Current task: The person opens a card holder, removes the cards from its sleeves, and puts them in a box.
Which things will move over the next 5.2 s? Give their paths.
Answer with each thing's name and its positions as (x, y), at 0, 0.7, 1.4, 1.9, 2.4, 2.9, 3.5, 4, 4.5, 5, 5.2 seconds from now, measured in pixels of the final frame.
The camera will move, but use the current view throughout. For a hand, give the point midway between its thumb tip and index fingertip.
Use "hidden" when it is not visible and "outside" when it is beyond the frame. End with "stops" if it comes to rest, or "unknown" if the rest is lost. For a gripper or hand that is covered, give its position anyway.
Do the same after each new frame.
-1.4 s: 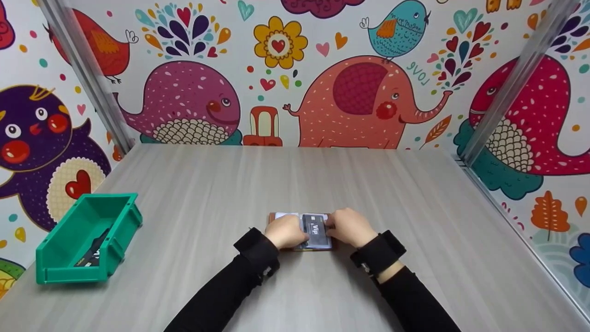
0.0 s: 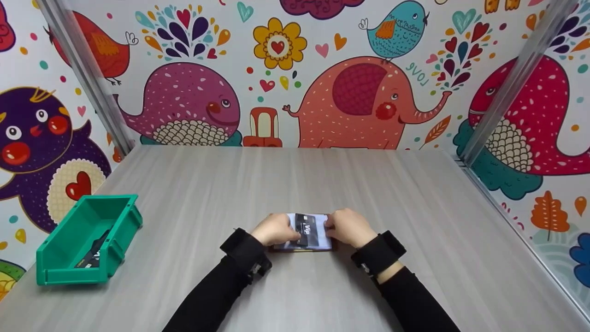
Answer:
black VIP card: (307, 230) (295, 228) (286, 222) (260, 203) (216, 185) (168, 179) (103, 190) (85, 205) hidden hidden hidden
left hand: (294, 241) (280, 238) (266, 234) (244, 219) (202, 202) (151, 198) (88, 214) (64, 231) (70, 234) (78, 228) (87, 217)

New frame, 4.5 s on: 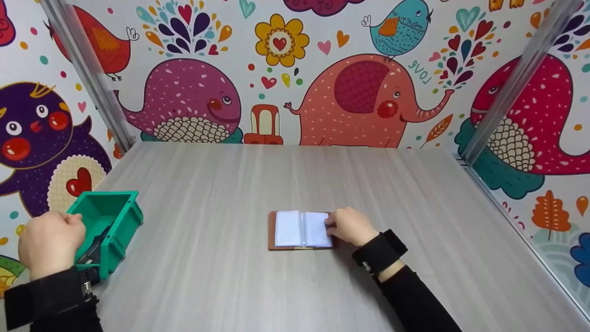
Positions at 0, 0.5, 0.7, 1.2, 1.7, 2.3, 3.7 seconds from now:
left hand: (70, 230) (78, 224) (88, 214) (174, 202) (239, 213) (272, 227) (274, 237)

